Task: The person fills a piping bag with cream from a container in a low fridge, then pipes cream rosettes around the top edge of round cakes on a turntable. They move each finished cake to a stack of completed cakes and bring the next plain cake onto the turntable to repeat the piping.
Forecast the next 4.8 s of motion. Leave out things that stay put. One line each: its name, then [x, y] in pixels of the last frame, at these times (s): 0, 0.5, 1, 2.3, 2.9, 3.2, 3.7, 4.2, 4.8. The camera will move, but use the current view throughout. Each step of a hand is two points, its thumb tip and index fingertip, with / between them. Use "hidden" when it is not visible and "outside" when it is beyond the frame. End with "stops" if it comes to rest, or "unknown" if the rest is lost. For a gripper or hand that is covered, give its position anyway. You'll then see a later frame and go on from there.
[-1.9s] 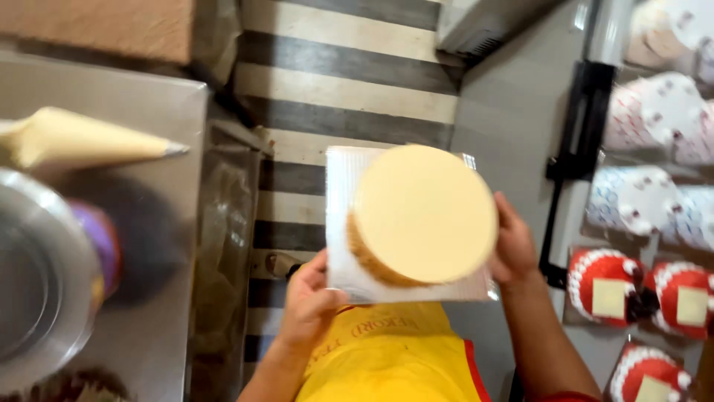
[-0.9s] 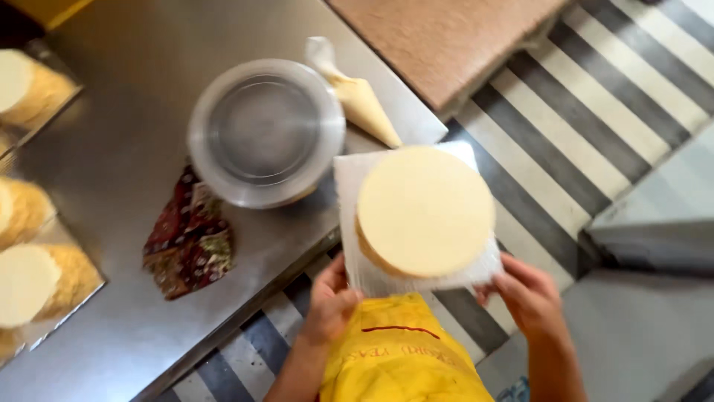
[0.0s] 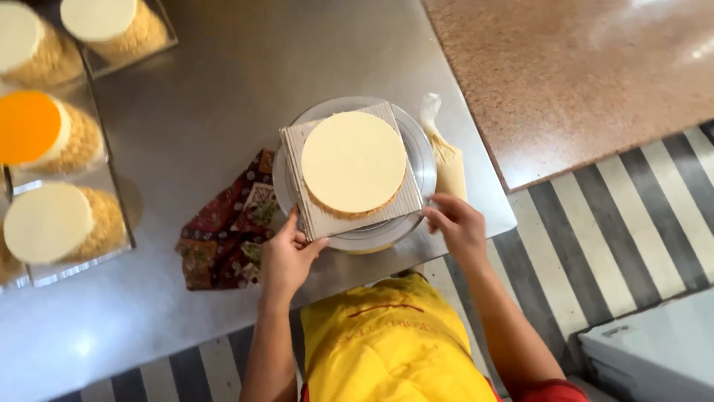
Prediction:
piping bag of cream: [447, 163] [447, 163] [447, 163] [522, 221] [496, 260] [470, 249] [472, 252] [493, 190] [492, 187]
left hand: [327, 243]/[296, 204] [359, 342]/[362, 351] [344, 368]/[354, 375] [311, 250]/[298, 228] [483, 304]/[460, 234] [462, 298]/[439, 230] [414, 291]/[392, 241] [333, 256]/[322, 239] [308, 252]/[294, 229]
right hand: [433, 214]/[433, 206] [542, 350]/[533, 337] [525, 372]/[520, 364] [526, 197]/[527, 211] [493, 235]/[472, 228] [489, 232]/[467, 229] [513, 208]/[513, 246] [549, 155]/[546, 181] [553, 151]/[553, 179]

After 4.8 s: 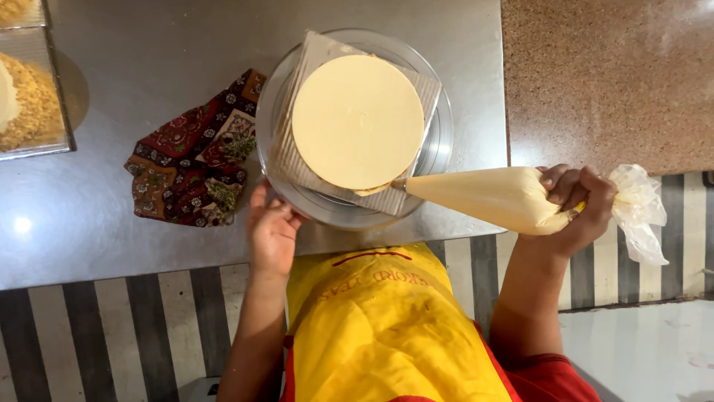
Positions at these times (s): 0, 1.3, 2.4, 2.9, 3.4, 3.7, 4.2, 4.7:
piping bag of cream: [513, 199] [518, 202] [550, 206] [546, 255] [477, 329] [474, 311] [505, 246] [506, 244]
round metal cake turntable: [355, 130] [353, 131] [350, 133] [350, 165] [356, 176] [356, 176] [358, 161] [355, 161]
left hand: [283, 207]/[273, 175] [284, 214]/[283, 179] [310, 225]/[308, 195] [310, 241]/[300, 217] [411, 369]/[400, 306] [433, 364]/[443, 287] [289, 248]/[270, 217] [301, 250]/[287, 217]
right hand: [595, 177]/[581, 207] [609, 177]/[595, 209] [647, 207]/[628, 213] [656, 285]/[616, 289] [583, 370]/[535, 384] [520, 333]/[486, 320] [587, 259]/[555, 274] [588, 255]/[559, 272]

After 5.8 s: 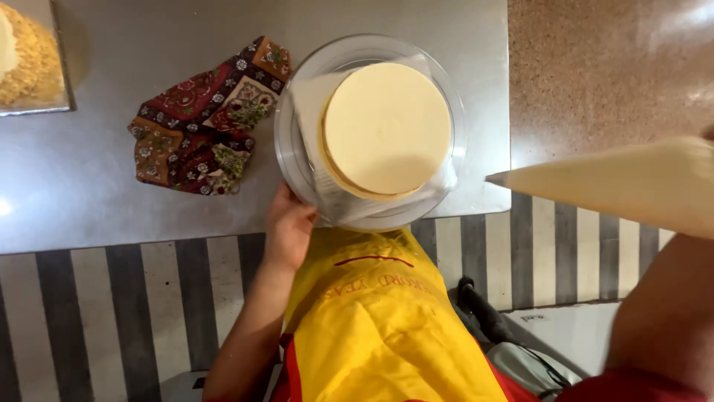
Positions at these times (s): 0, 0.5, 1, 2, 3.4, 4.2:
piping bag of cream: hidden [468, 150] [474, 156] [536, 135] [559, 131] [464, 127]
left hand: [311, 205]/[307, 177] [339, 223]/[322, 195] [318, 207]/[302, 172] [287, 206]/[280, 166] [291, 215]/[287, 178] [319, 228]/[317, 195]

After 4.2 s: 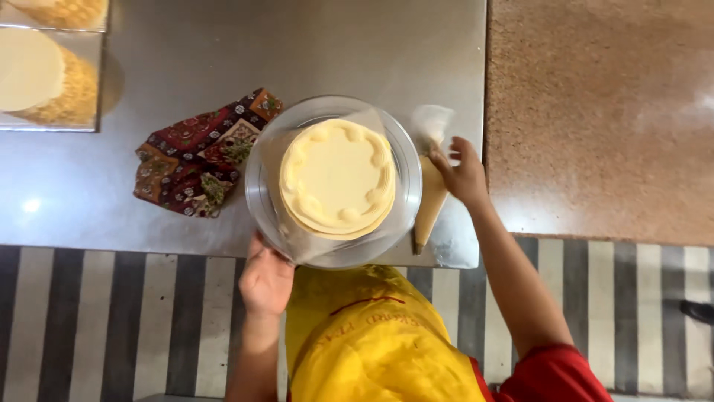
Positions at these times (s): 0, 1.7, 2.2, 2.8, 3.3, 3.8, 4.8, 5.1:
round cream cake on square silver board: [337, 179] [546, 87] [532, 8] [531, 20] stops
round cream cake on square silver board: hidden hidden outside outside outside outside outside [367, 195]
left hand: [267, 252]/[275, 221] [380, 270]/[390, 260] unknown
right hand: [436, 153]/[448, 149] [568, 129]/[571, 110] [551, 51]/[555, 32] [561, 65]/[566, 63] outside outside [312, 65]/[308, 41] [538, 312]/[520, 271]

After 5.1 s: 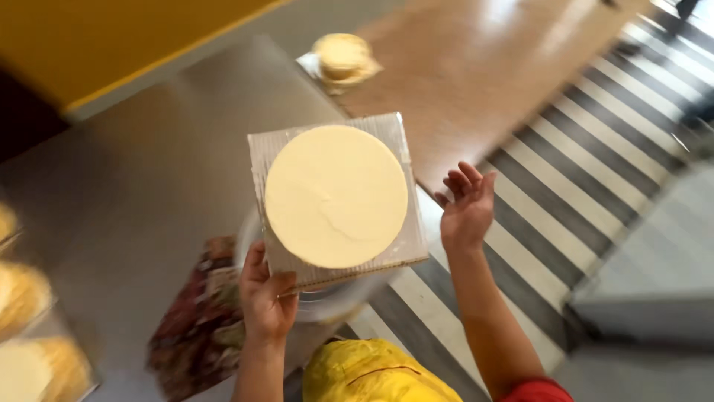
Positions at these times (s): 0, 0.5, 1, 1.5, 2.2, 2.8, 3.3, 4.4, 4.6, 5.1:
round cream cake on square silver board: [336, 198] [573, 288] [629, 316] [620, 324] [537, 374] outside outside [334, 259] [322, 247] [316, 240]
left hand: [292, 274]/[275, 240] [493, 316]/[493, 284] [533, 324]/[539, 295] [531, 324]/[541, 300] [489, 349]/[494, 324] outside/[558, 392] [526, 381]/[539, 374] [312, 347]/[314, 313] [333, 331]/[297, 300] [323, 317]/[281, 299]
right hand: [489, 179]/[459, 169] [705, 327]/[665, 295] outside/[699, 345] outside/[701, 367] outside outside outside [398, 257]/[393, 244] [386, 253]/[386, 239] [384, 260]/[379, 231]

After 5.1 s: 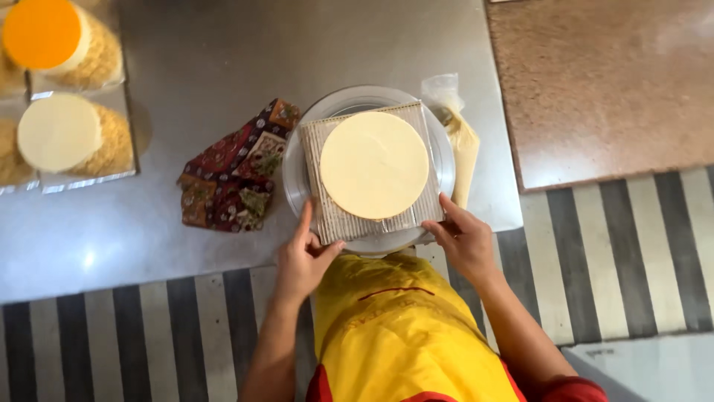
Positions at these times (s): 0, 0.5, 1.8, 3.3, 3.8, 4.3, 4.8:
piping bag of cream: [462, 147] [462, 147] [487, 255] [497, 219] [500, 216] [508, 218] [506, 239]
left hand: [337, 241]/[309, 202] [347, 247]/[316, 220] [358, 271]/[337, 233] [298, 240]/[297, 209] [284, 236]/[282, 211] [287, 238]/[286, 211] [306, 236]/[311, 213]
right hand: [427, 227]/[441, 195] [450, 194]/[456, 178] [551, 227]/[519, 259] [564, 196]/[556, 226] [567, 194]/[562, 223] [576, 196]/[570, 227] [585, 224]/[562, 252]

